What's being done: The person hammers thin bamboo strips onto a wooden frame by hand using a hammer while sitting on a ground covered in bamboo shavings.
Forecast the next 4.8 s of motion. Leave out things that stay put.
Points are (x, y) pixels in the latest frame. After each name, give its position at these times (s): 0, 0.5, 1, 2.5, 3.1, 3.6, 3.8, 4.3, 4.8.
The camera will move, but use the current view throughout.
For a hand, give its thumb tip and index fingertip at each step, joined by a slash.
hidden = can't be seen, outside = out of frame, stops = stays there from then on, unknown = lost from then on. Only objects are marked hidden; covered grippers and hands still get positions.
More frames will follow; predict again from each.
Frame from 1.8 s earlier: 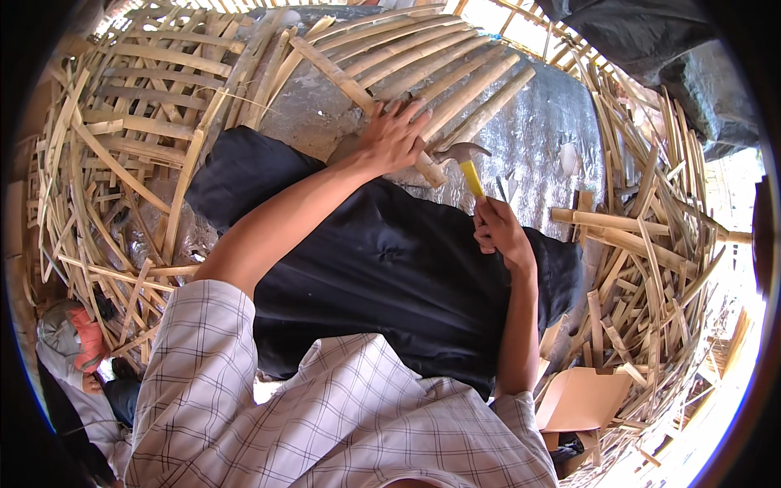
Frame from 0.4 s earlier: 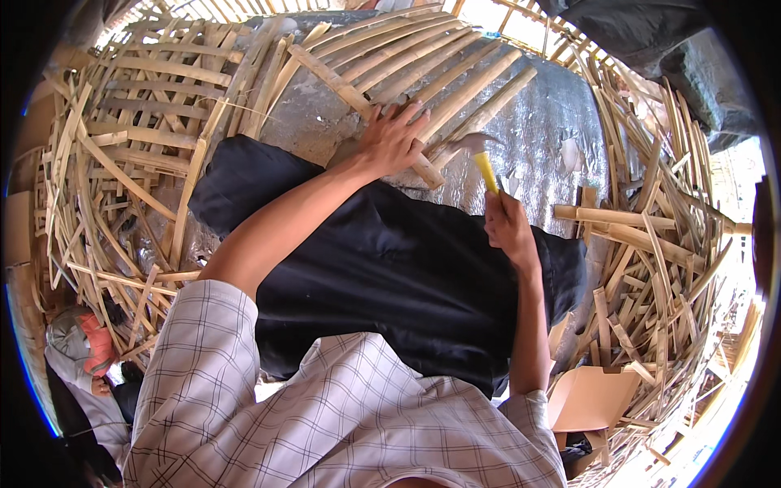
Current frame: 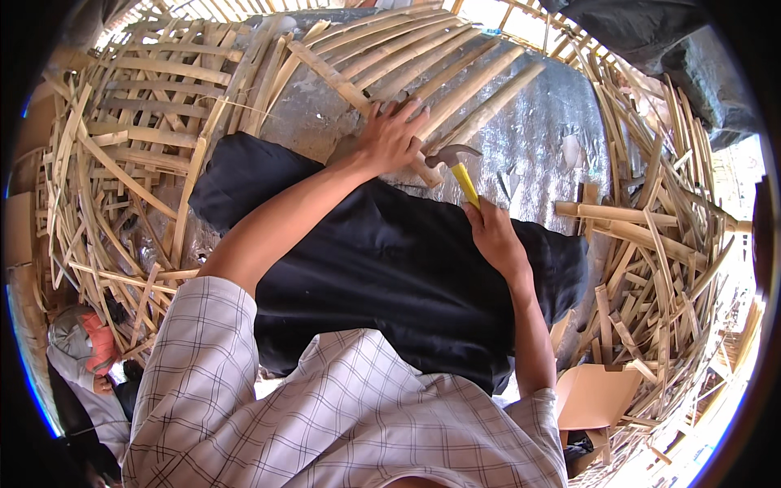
yellow-handled claw hammer: (466, 185) (475, 178) (473, 178) (454, 197) (462, 188) (455, 185) (481, 134) (510, 139) (504, 137)
left hand: (413, 135)/(424, 109) (413, 135)/(424, 109) (412, 132)/(424, 108) (414, 136)/(423, 110) (417, 134)/(423, 109) (417, 134)/(423, 109) (423, 138)/(420, 110) (331, 68)/(321, 72) (356, 86)/(358, 74)
right hand: (468, 203)/(478, 207) (473, 201)/(480, 202) (468, 200)/(478, 196) (471, 214)/(479, 211) (464, 209)/(477, 201) (460, 207)/(473, 204) (476, 154)/(486, 170) (501, 149)/(499, 164) (493, 148)/(493, 163)

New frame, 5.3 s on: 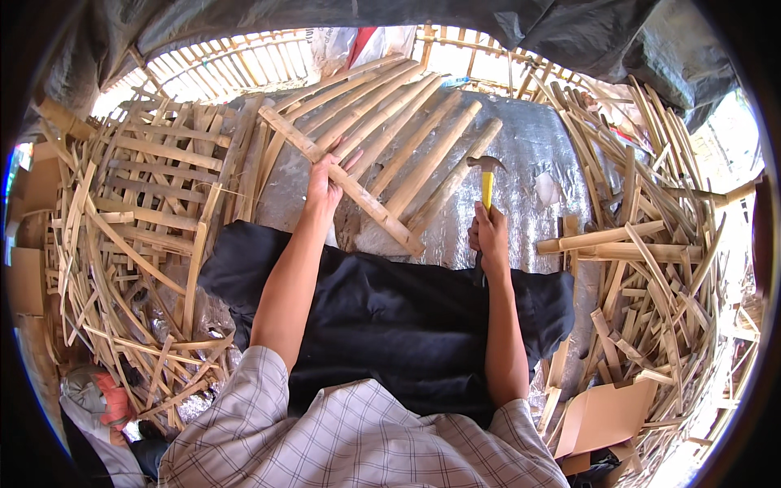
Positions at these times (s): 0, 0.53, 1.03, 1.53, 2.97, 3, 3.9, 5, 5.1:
yellow-handled claw hammer: (487, 192) (483, 192) (482, 190) (483, 187) (518, 175) (522, 178) (456, 195) (458, 184) (454, 175)
bamboo slat frame: (384, 140) (382, 144) (385, 145) (399, 149) (424, 174) (427, 176) (423, 165) stops
left hand: (339, 159)/(341, 141) (332, 165)/(338, 148) (334, 171)/(339, 151) (349, 174)/(355, 152) (396, 218)/(382, 220) (402, 211)/(390, 211) (410, 196)/(402, 175) (407, 190)/(396, 168) (409, 187)/(401, 160)
right hand: (478, 203)/(480, 218) (475, 203)/(476, 217) (459, 197)/(470, 211) (460, 195)/(469, 204) (511, 194)/(519, 195) (513, 196)/(521, 196) (448, 215)/(461, 215) (451, 206)/(463, 205) (449, 199)/(464, 198)

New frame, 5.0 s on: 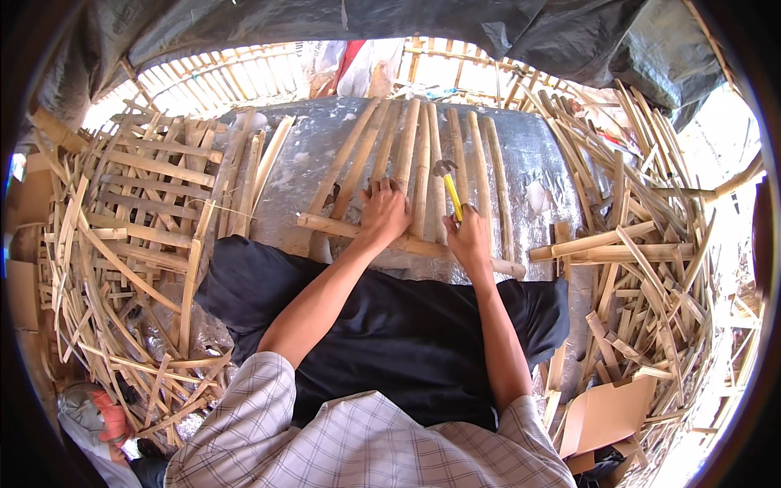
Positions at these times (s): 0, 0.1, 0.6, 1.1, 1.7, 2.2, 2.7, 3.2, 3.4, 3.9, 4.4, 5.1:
yellow-handled claw hammer: (453, 196) (449, 188) (444, 187) (444, 187) (441, 185) (469, 200) (479, 204) (482, 201) (485, 204) (478, 204) (472, 204) (470, 205)
left hand: (402, 204)/(391, 182) (404, 201)/(396, 174) (402, 210)/(416, 189) (401, 209)/(416, 186) (404, 205)/(401, 181) (406, 200)/(401, 179) (406, 191)/(401, 176) (378, 160)/(382, 165) (385, 142)/(392, 156) (401, 162)/(402, 162) (401, 169)/(400, 173) (397, 169)/(396, 175)
right hand: (447, 219)/(458, 217) (444, 212)/(458, 210) (440, 208)/(454, 208) (440, 209)/(453, 208) (443, 205)/(453, 208) (468, 216)/(476, 222) (472, 217)/(484, 232) (474, 214)/(485, 230) (477, 216)/(487, 232) (472, 218)/(481, 229) (467, 220)/(477, 230) (463, 218)/(473, 228)

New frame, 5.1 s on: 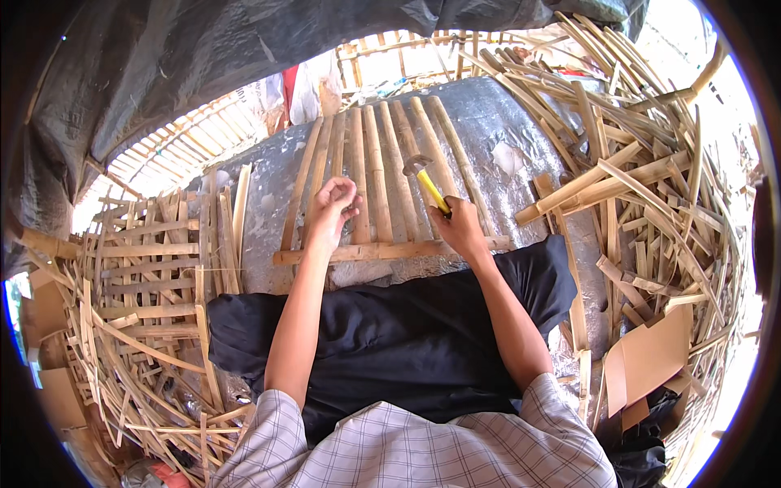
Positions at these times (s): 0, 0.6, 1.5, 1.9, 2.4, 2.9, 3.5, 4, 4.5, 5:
yellow-handled claw hammer: (433, 192) (431, 193) (405, 206) (385, 221) (375, 231) (364, 227) (363, 233) (362, 230) (364, 236) (375, 236)
wide flat bamboo strip: hidden hidden hidden hidden hidden hidden (557, 78) (559, 85) (577, 60) (460, 74)
left hand: (348, 183)/(351, 189) (358, 190)/(357, 187) (399, 202)/(411, 198) (385, 198)/(393, 206) (383, 196)/(388, 210) (371, 192)/(367, 212) (372, 206)/(366, 224) (373, 212)/(368, 228) (379, 214)/(377, 227) (387, 206)/(386, 216)
right hand: (430, 207)/(445, 214) (430, 209)/(442, 213) (403, 223)/(413, 226) (378, 247)/(385, 222) (374, 255)/(383, 242) (383, 245)/(389, 244) (599, 88)/(598, 86) (601, 111)/(609, 98) (620, 80)/(614, 70) (519, 144)/(534, 132)

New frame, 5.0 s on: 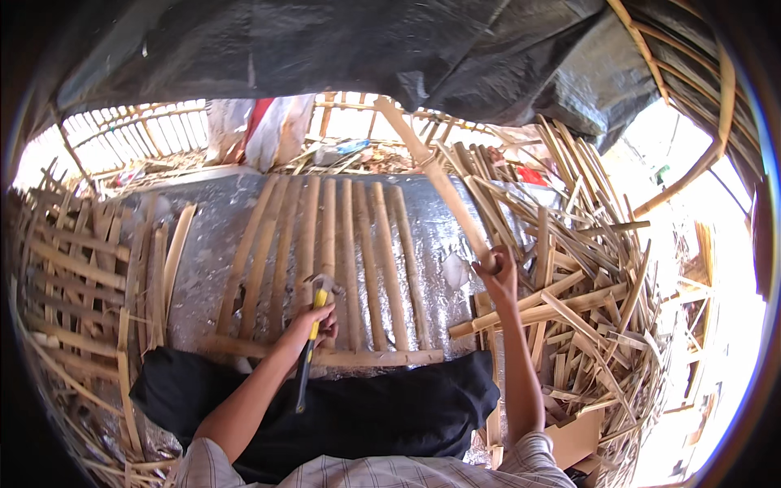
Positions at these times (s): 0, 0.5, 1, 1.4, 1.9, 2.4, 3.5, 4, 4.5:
yellow-handled claw hammer: (314, 332) (308, 319) (315, 309) (315, 308) (325, 308) (331, 299) (299, 330) (394, 126) hidden
bamboo slat frame: (327, 266) (327, 266) (327, 266) (327, 266) (327, 266) (327, 266) (331, 269) (358, 129) (447, 133)
wide flat bamboo strip: (436, 177) (341, 241) (340, 251) (332, 257) (317, 248) (260, 250) (162, 229) (160, 229) (173, 233)
left hand: (331, 304)/(328, 313) (316, 287)/(311, 302) (318, 279)/(326, 266) (308, 276)/(319, 254) (328, 283)/(338, 263) (269, 258)/(263, 226) (156, 236)/(149, 215) (151, 237)/(136, 218) (156, 231)/(147, 217)
right hand: (473, 264)/(489, 253) (395, 303)/(414, 287) (355, 317)/(347, 313) (341, 323)/(346, 316) (323, 339)/(336, 319) (330, 353)/(353, 332) (345, 344)/(335, 326) (439, 162)/(425, 152) (584, 13)/(602, 12)

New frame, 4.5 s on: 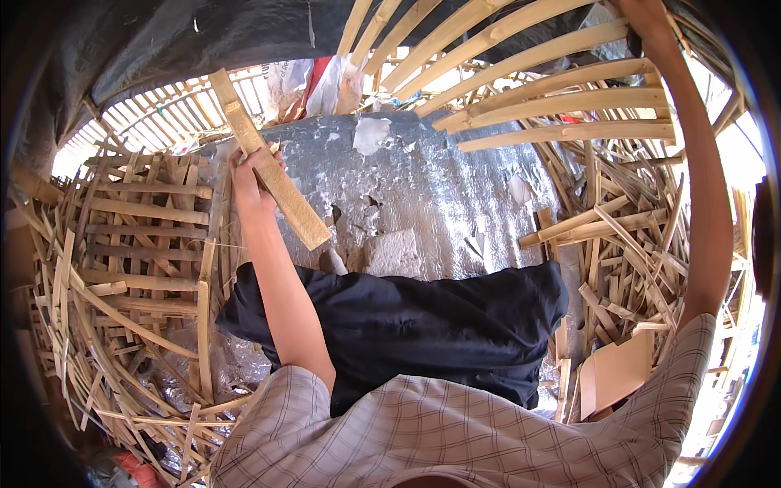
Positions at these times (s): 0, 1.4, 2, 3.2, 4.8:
yellow-handled claw hammer: hidden (506, 109) (470, 100) (526, 177) (531, 184)
bamboo slat frame: (512, 67) (437, 204) (412, 204) (445, 192) (455, 189)
wide flat bamboo strip: (265, 165) (355, 222) (353, 234) (415, 247) (431, 242)
left hand: (261, 150)/(247, 143) (356, 219)/(353, 214) (355, 226)/(344, 221) (439, 253)/(441, 252) (366, 230)/(348, 237)
right hand: outside (493, 125)/(498, 123) (471, 129)/(483, 134) (522, 208)/(524, 205) (531, 208)/(531, 205)

